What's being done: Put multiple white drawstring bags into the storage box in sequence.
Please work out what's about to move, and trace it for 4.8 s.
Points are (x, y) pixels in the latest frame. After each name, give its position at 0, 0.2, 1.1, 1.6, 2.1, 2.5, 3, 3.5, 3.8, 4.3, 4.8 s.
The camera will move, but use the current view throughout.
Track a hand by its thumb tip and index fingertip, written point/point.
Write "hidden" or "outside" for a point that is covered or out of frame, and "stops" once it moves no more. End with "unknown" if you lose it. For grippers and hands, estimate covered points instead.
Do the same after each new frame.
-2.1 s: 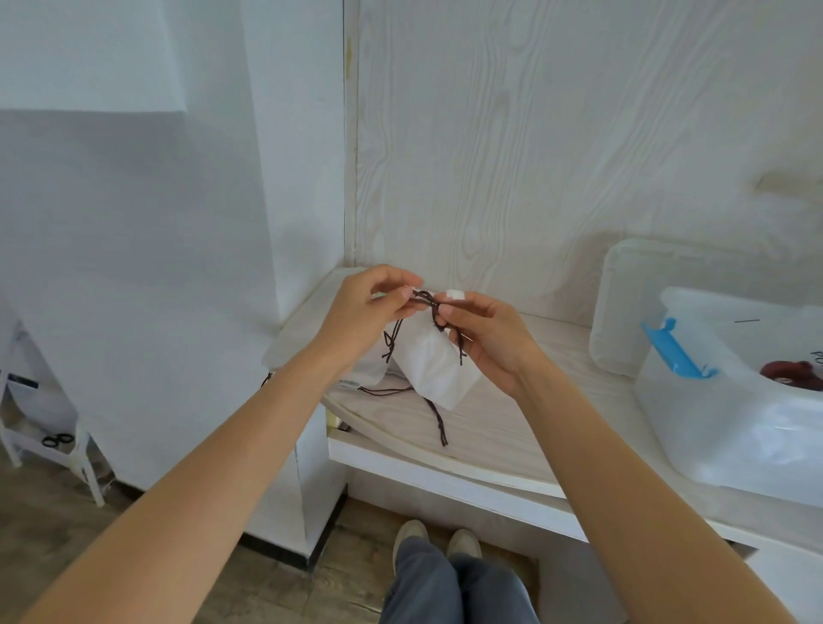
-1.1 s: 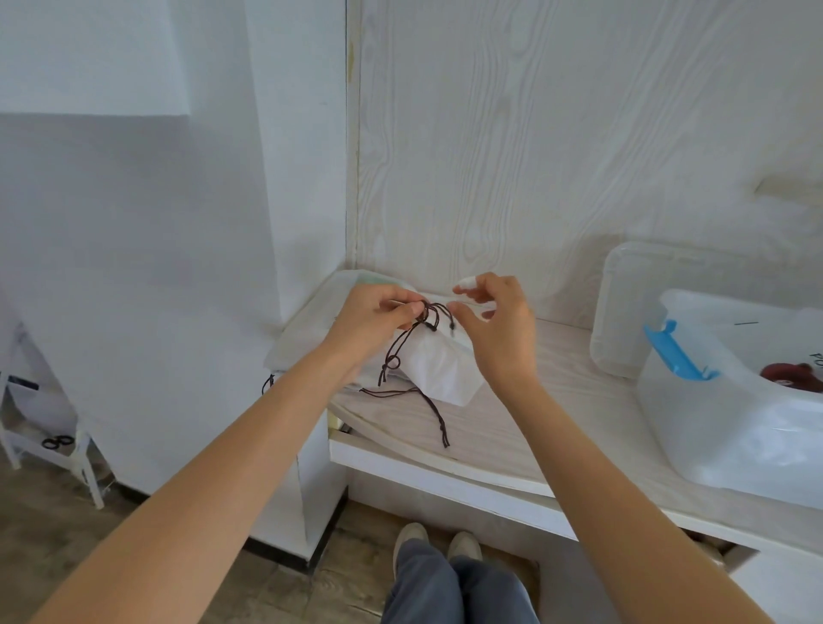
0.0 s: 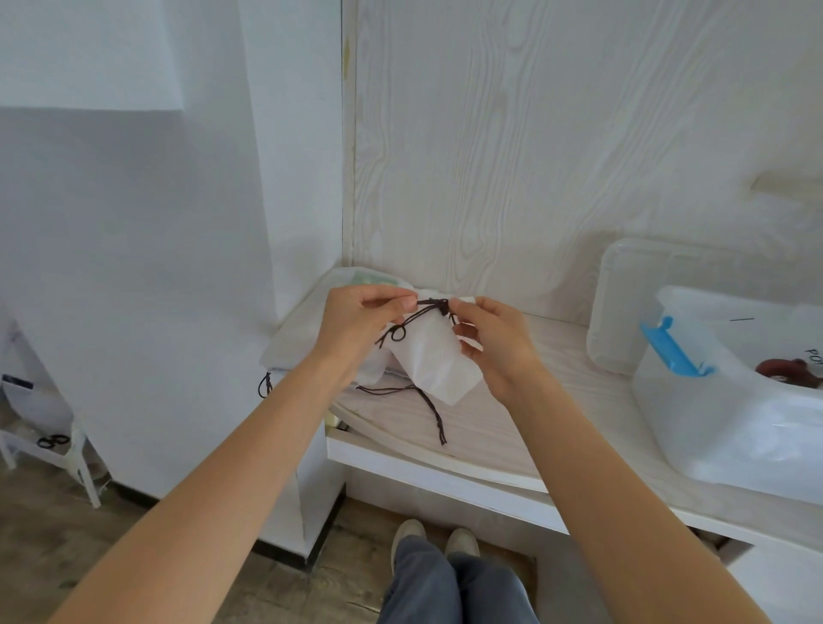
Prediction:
white bear-print drawstring bag with dark cord: (435, 350) (430, 353) (434, 349) (475, 301) (645, 253) (793, 305) (770, 362) (782, 366) (782, 366) (782, 366) hidden
white bear-print drawstring bag with green packet inside: (309, 324) (309, 324) (309, 324) (309, 324) (309, 324) (309, 324) (309, 324) (309, 324) (309, 324) (356, 318) (357, 312)
left hand: (413, 300)/(416, 293) (411, 309)/(414, 301) (394, 305)/(397, 297) (457, 272)/(424, 279) (612, 233)/(558, 237) outside/(712, 247) (756, 356)/(702, 320) (790, 231)/(764, 219) (540, 210)/(537, 212) (339, 317)/(336, 300) (336, 343)/(324, 330)
right hand: (446, 304)/(451, 310) (449, 307)/(456, 310) (449, 306)/(445, 316) (501, 254)/(494, 255) (765, 229)/(769, 223) outside outside/(820, 367) (816, 265)/(803, 233) (602, 250)/(591, 215) (345, 353)/(365, 318) (357, 341)/(368, 342)

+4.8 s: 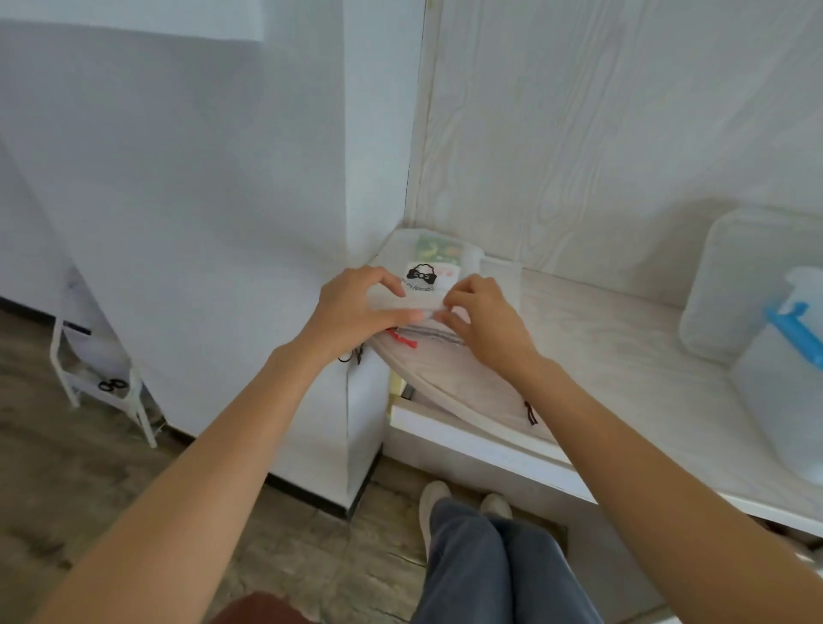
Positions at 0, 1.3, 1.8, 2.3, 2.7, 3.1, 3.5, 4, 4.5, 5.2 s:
white bear-print drawstring bag with green packet inside: (419, 278) (445, 276) (441, 276) (443, 274) (444, 273) (446, 277) (447, 276) (452, 265) (457, 266) (450, 256)
left hand: (420, 312)/(404, 297) (401, 247)/(415, 243) (373, 251)/(390, 261) (418, 256)/(415, 265) (387, 276)/(409, 269) (406, 284)/(406, 266) (430, 290)/(428, 305) (459, 273)/(480, 282) (467, 273)/(480, 281) (482, 267)/(499, 282)
right hand: (436, 311)/(445, 312) (509, 273)/(508, 277) (518, 268)/(520, 277) (487, 277)/(492, 285) (511, 277)/(516, 283) (520, 287)/(525, 303) (495, 305)/(502, 322) (482, 294)/(472, 291) (466, 314)/(469, 331) (474, 314)/(473, 315)

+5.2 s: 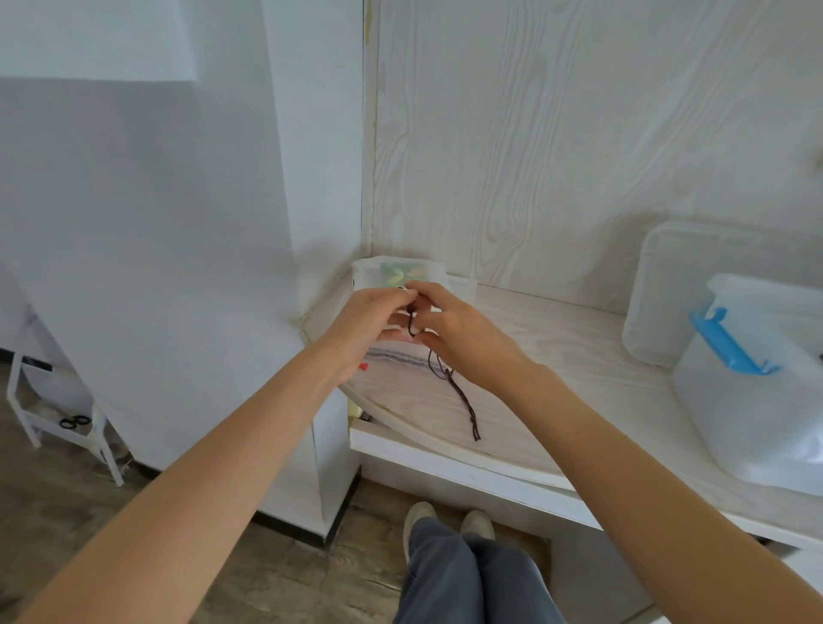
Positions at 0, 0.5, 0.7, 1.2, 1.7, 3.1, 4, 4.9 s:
white bear-print drawstring bag with green packet inside: (401, 277) (398, 290) (398, 289) (399, 297) (397, 297) (387, 294) (395, 304) (395, 306)
left hand: (419, 288)/(436, 301) (370, 310)/(370, 303) (387, 296)/(380, 305) (355, 268)/(353, 294) (366, 273)/(359, 303) (408, 255)/(392, 267) (408, 288)/(405, 279) (374, 285)/(398, 275)
right hand: (418, 334)/(417, 334) (414, 315)/(413, 317) (422, 313)/(420, 318) (429, 307)/(422, 312) (439, 289)/(429, 291) (402, 300)/(388, 316) (403, 283)/(395, 291) (400, 288)/(394, 291)

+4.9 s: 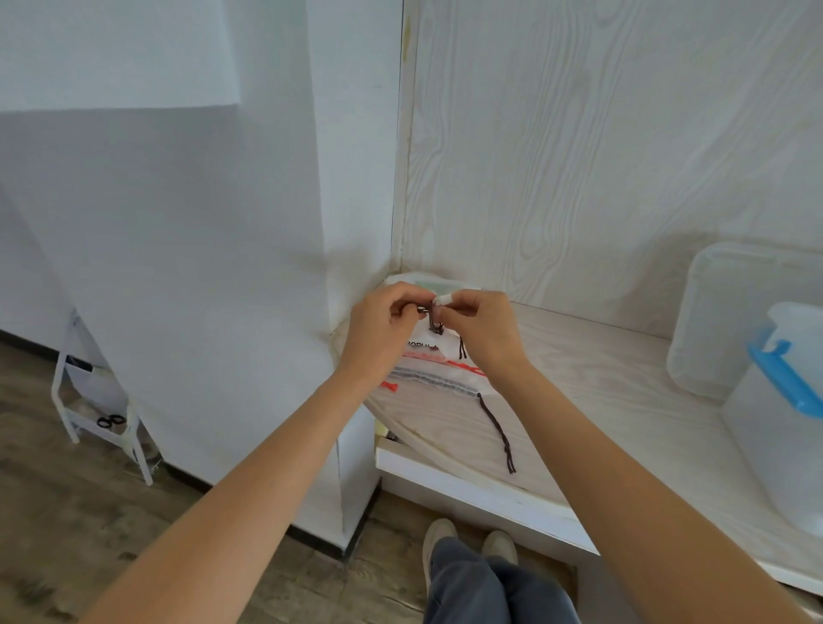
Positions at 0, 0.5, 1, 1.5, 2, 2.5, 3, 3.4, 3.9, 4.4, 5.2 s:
white bear-print drawstring bag with green packet inside: (428, 328) (432, 330) (430, 320) (426, 323) (427, 319) (426, 321) (431, 320) (434, 316) (430, 320) (411, 314) (562, 265)
left hand: (408, 306)/(433, 297) (434, 301)/(442, 295) (427, 304)/(432, 296) (426, 310)/(431, 313) (426, 309)/(437, 314) (423, 304)/(434, 309) (427, 302)/(429, 298) (398, 308)/(401, 303) (387, 306)/(391, 301) (387, 270)/(386, 263) (501, 205)/(507, 208)
right hand: (434, 309)/(428, 312) (439, 306)/(431, 307) (438, 303)/(431, 308) (440, 297)/(440, 302) (435, 311)/(439, 303) (433, 308)/(437, 304) (450, 307)/(450, 313) (477, 317)/(471, 320) (478, 323)/(473, 325) (417, 305)/(419, 287) (634, 153)/(621, 155)

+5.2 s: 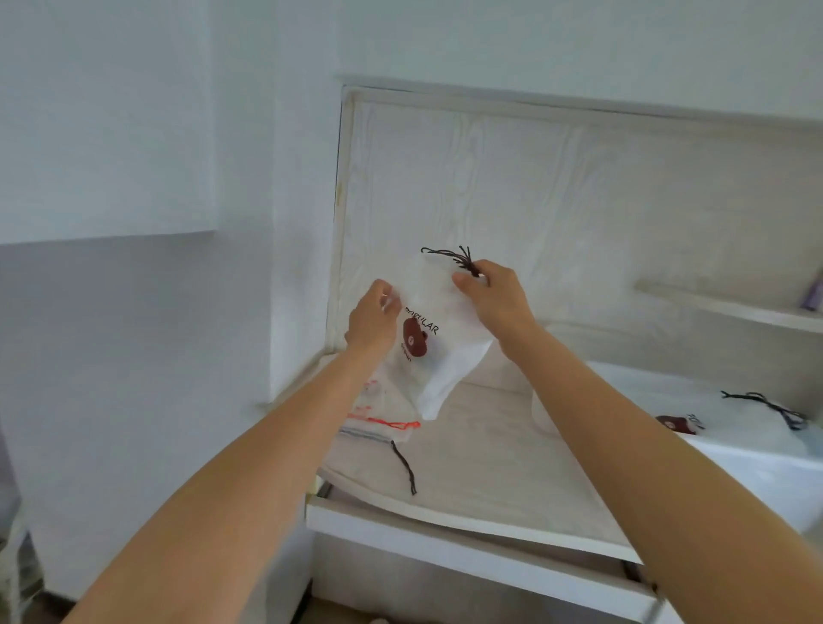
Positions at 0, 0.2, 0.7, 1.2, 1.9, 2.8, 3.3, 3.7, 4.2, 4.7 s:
white bear-print drawstring bag with green packet inside: (431, 335) (494, 343) (655, 366) (709, 397) (694, 409) hidden hidden hidden hidden hidden
white pink-patterned drawstring bag with red cord: (375, 405) (375, 405) (375, 405) (375, 405) (375, 405) (375, 405) (357, 377) (363, 380) (371, 377) (373, 377)
left hand: (393, 299)/(397, 300) (464, 287)/(467, 295) (626, 312)/(658, 312) (670, 358)/(694, 360) (675, 379)/(678, 365) (364, 368)/(362, 365) (370, 389)/(364, 383) (357, 383)/(350, 384) (351, 392)/(354, 375) (347, 380)/(339, 389)
right hand: (456, 271)/(453, 272) (554, 296)/(545, 248) (711, 349)/(724, 314) (752, 391)/(757, 370) (740, 393)/(741, 377) (364, 413)/(370, 390) (382, 388)/(389, 402) (392, 393)/(395, 403) (405, 393)/(402, 386) (414, 385)/(409, 385)

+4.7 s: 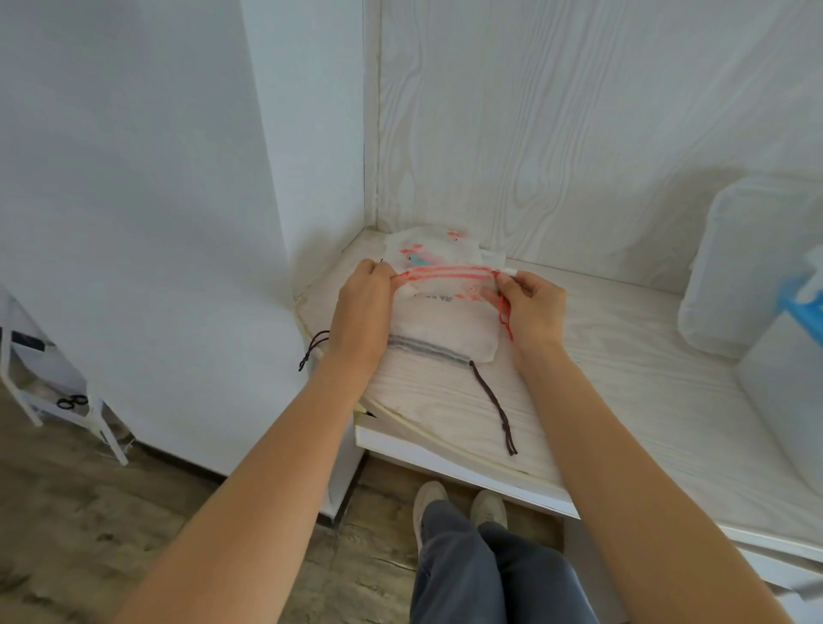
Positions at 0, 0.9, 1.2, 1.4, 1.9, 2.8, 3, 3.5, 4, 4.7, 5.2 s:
left hand: (401, 270)/(388, 282) (341, 250)/(341, 263) (406, 274)/(393, 278) (404, 280)/(386, 282) (412, 242)/(412, 269) (423, 267)/(436, 266) (423, 264)/(435, 265) (426, 268)/(435, 268) (416, 253)/(449, 279) (415, 272)/(415, 278) (414, 267)/(415, 285)
right hand: (498, 278)/(493, 279) (493, 260)/(496, 274) (471, 279)/(466, 259) (458, 299)/(466, 301) (453, 282)/(462, 307) (428, 292)/(425, 300) (433, 282)/(424, 296) (440, 273)/(434, 286) (423, 309)/(420, 317) (453, 283)/(448, 299) (456, 282)/(448, 299)

